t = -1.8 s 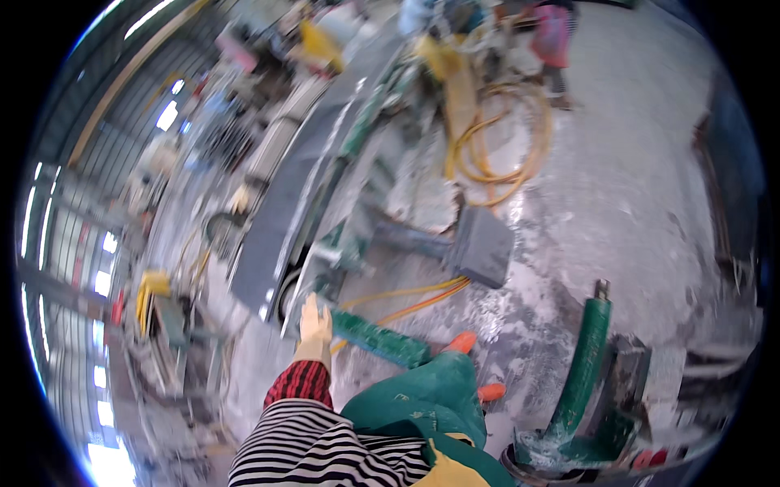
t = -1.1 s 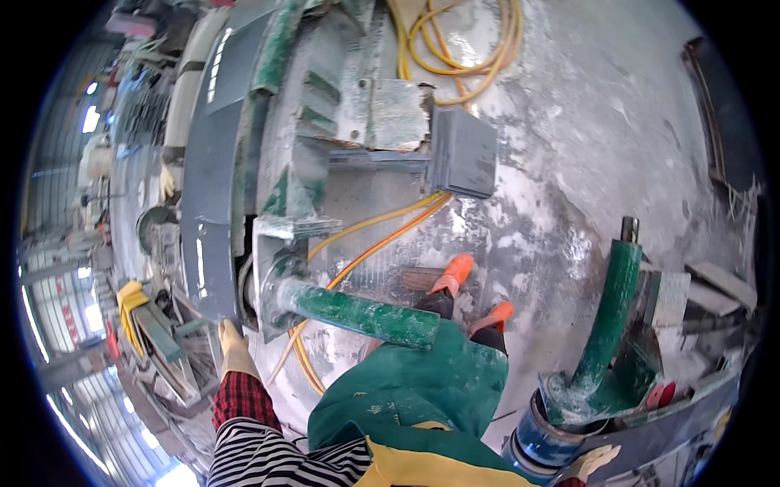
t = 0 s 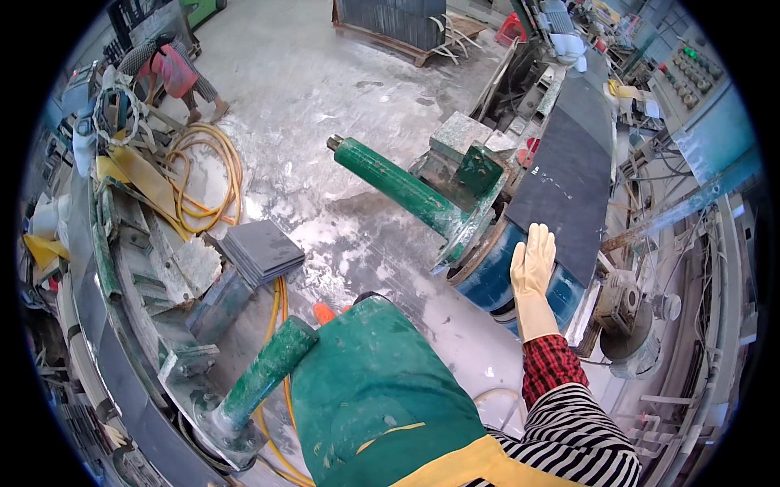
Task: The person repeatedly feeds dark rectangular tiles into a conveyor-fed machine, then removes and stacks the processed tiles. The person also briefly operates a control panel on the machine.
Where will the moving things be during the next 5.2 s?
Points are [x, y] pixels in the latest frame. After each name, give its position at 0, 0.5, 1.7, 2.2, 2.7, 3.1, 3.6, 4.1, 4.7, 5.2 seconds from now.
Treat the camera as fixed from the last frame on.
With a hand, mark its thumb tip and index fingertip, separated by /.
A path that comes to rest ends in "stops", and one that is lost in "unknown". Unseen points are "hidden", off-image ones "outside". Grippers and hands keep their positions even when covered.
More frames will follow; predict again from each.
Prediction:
dark gray square tile: [174, 466] [174, 466] [190, 460] [198, 463] [198, 465] [197, 467] outside outside outside [226, 314]
left hand: [230, 480]/[215, 483] outside/[207, 483] outside/[220, 480] outside/[229, 480] outside/[228, 481] outside/[228, 484] outside outside outside [188, 383]/[195, 320]
right hand: [522, 244]/[536, 224] [524, 242]/[532, 224] [503, 261]/[513, 234] [500, 257]/[512, 232] [500, 256]/[509, 231] [464, 230]/[470, 209] [300, 250]/[292, 228] [330, 252]/[324, 238] [352, 256]/[347, 246] [316, 302]/[290, 294]

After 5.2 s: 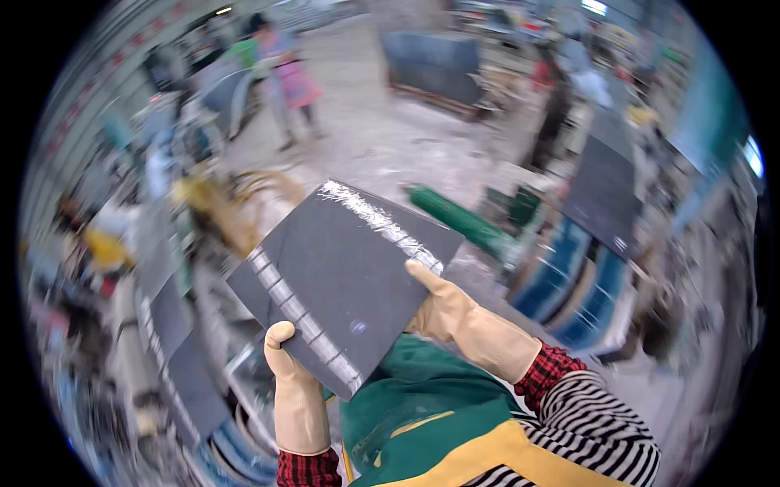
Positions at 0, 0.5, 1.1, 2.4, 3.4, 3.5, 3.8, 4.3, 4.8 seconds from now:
dark gray square tile: [341, 280] [615, 267] [611, 265] [602, 252] [498, 284] stops
left hand: [294, 331]/[308, 288] [525, 308]/[534, 297] [523, 294]/[527, 288] [378, 275]/[388, 280] [216, 412]/[202, 410] [217, 415]/[203, 413] [217, 415]/[204, 412] [219, 419]/[205, 415] [220, 424]/[206, 421]
right hand: [411, 279]/[386, 281] [584, 348]/[584, 335] [567, 332]/[567, 321] [574, 311]/[570, 306] [518, 264]/[502, 262] [478, 241]/[463, 250] [415, 226]/[405, 236] [499, 269]/[486, 278] [482, 298]/[472, 309]

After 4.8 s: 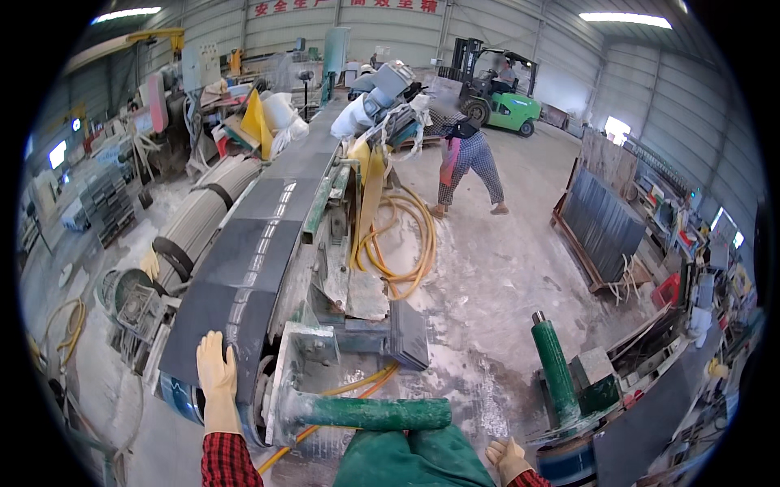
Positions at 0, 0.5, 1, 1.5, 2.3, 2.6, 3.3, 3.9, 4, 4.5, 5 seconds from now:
dark gray square tile: [219, 337] [219, 337] [219, 337] [214, 350] [214, 383] [214, 382] [215, 383] [226, 412] [242, 394] [452, 368] [588, 472]
left hand: [227, 351]/[217, 335] [212, 411]/[195, 403] [199, 395]/[195, 393] [201, 388]/[201, 391] [194, 432]/[194, 435] [199, 434]/[205, 432] [208, 433]/[219, 423] [215, 454]/[234, 443] [210, 439]/[228, 433] [369, 360]/[376, 365] [565, 439]/[564, 433]
right hand: [515, 439]/[499, 442] [510, 460]/[498, 464] [512, 445]/[508, 452] [514, 441]/[499, 444] [542, 448]/[531, 450] [524, 404]/[517, 403] [260, 359]/[261, 348] [259, 438]/[250, 413] [270, 430]/[261, 408] [481, 408]/[467, 405] outside

